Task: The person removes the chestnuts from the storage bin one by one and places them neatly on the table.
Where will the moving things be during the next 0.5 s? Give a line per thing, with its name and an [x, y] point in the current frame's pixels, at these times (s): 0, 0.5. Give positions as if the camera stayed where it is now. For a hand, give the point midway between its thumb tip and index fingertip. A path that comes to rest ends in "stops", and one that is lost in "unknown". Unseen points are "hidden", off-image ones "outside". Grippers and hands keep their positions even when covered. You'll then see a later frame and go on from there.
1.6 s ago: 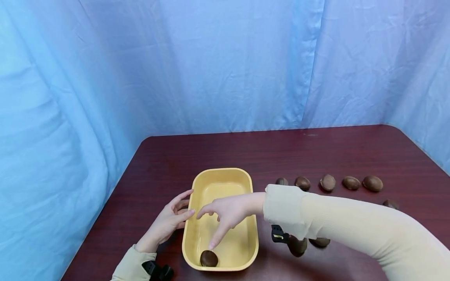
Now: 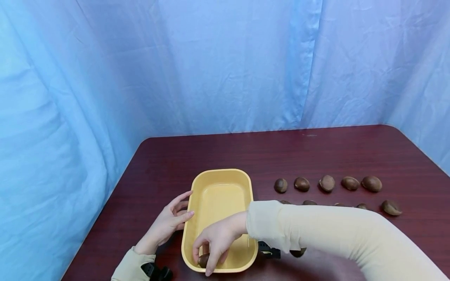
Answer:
brown chestnut: [206, 260] [219, 226]
right hand: [208, 266] [216, 233]

